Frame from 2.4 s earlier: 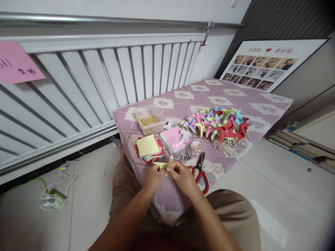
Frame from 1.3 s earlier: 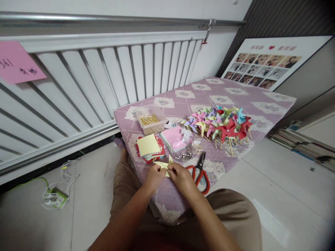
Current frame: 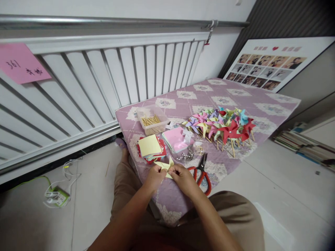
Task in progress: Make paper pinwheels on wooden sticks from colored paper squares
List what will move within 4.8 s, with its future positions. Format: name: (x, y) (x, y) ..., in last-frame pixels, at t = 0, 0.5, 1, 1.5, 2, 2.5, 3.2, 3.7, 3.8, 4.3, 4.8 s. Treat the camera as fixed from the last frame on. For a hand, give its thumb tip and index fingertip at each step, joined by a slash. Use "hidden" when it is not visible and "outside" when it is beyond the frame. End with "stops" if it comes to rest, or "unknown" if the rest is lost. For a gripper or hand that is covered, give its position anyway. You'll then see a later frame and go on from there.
right hand: (170, 171)/(171, 176) (169, 170)/(171, 175) (168, 169)/(174, 165) (167, 172)/(166, 171) (167, 172)/(166, 171) (167, 172)/(166, 172) (168, 171)/(167, 173) stops

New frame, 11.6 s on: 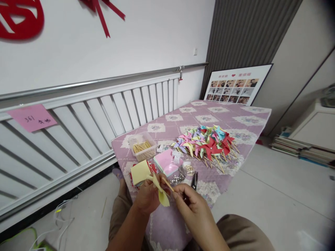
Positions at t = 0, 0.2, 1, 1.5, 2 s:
wooden stick: (169, 185) (166, 188) (162, 191) (162, 191) hidden
right hand: (174, 191)/(173, 198) (171, 194)/(171, 202) (167, 195)/(168, 204) (167, 195)/(169, 204) (167, 195)/(165, 201)

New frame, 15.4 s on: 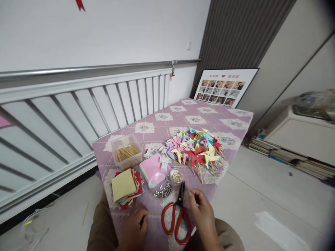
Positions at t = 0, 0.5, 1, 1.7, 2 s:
left hand: (144, 218)/(149, 218) (139, 217)/(144, 218) (120, 193)/(122, 183) (121, 192)/(124, 185) (122, 188)/(124, 186)
right hand: (189, 193)/(189, 194) (144, 221)/(141, 225) (141, 223)/(139, 229) stops

